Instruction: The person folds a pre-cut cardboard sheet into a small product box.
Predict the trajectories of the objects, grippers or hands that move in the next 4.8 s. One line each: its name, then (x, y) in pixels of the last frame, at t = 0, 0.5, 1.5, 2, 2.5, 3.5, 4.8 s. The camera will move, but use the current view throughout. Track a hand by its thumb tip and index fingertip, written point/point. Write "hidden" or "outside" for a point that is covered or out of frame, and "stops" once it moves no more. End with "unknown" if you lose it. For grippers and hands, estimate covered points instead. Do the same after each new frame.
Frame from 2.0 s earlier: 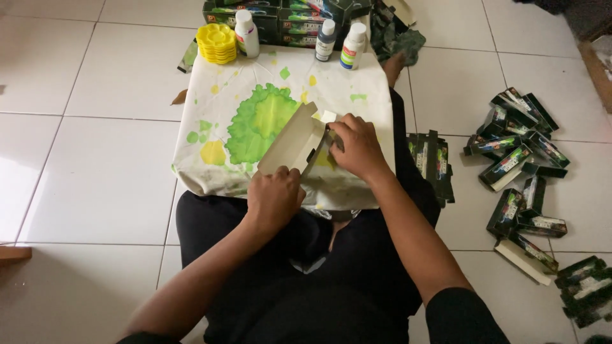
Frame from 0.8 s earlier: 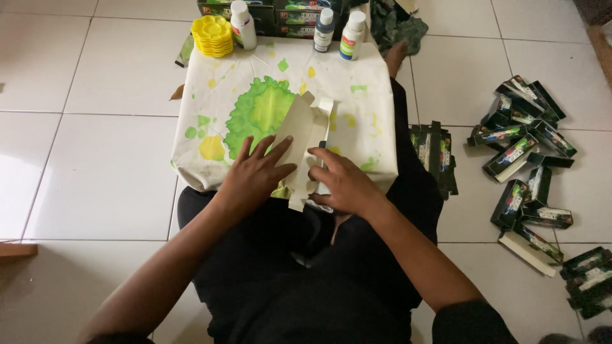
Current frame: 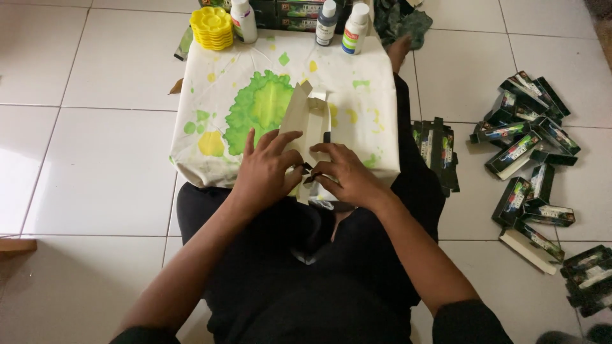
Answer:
black printed cardboard box with white interior: (308, 137) (309, 138) (322, 122) (322, 124) (332, 141) (310, 134) (307, 141)
left hand: (299, 169)/(295, 166) (302, 171)/(301, 167) (286, 187)/(282, 135) (303, 177)/(306, 149) (306, 181)/(295, 152) (275, 154)/(272, 125) (274, 132)/(265, 129)
right hand: (315, 178)/(317, 177) (314, 177)/(319, 176) (317, 168)/(317, 163) (319, 162)/(319, 158) (305, 182)/(294, 159) (349, 151)/(355, 124) (338, 134)/(349, 149)

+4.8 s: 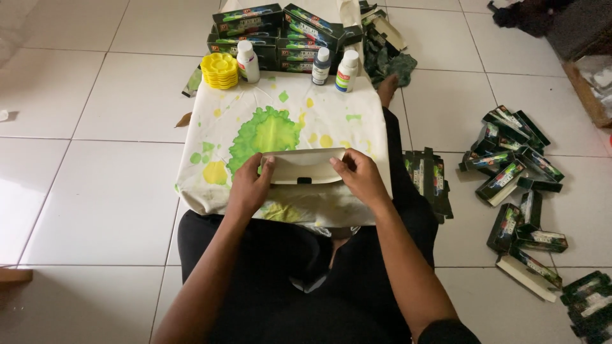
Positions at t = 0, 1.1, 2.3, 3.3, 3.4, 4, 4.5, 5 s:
black printed cardboard box with white interior: (304, 167) (308, 157) (318, 165) (307, 161) (311, 163) (311, 164) (317, 168) (314, 174)
left hand: (273, 159)/(265, 157) (270, 167)/(273, 158) (284, 201)/(280, 164) (273, 174)/(272, 187) (274, 178)/(273, 190) (275, 185)/(267, 188) (280, 179)/(256, 161) (285, 188)/(268, 184)
right hand: (332, 160)/(343, 174) (344, 159)/(344, 150) (354, 172)/(352, 137) (354, 173)/(351, 134) (356, 175)/(354, 134) (365, 174)/(361, 142) (368, 179)/(361, 176) (367, 180)/(358, 180)

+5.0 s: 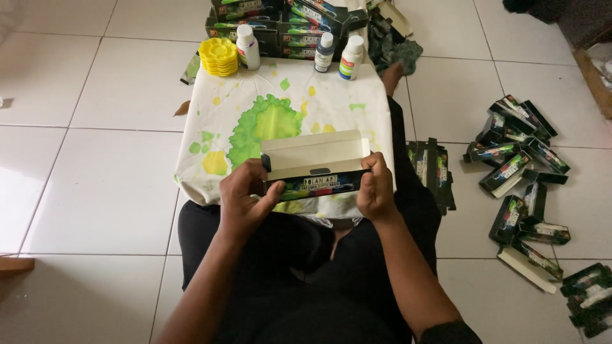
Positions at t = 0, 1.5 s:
black printed cardboard box with white interior: (316, 167) (313, 181)
left hand: (285, 182)/(267, 178) (281, 180)/(275, 161)
right hand: (371, 175)/(361, 174) (352, 162)/(340, 156)

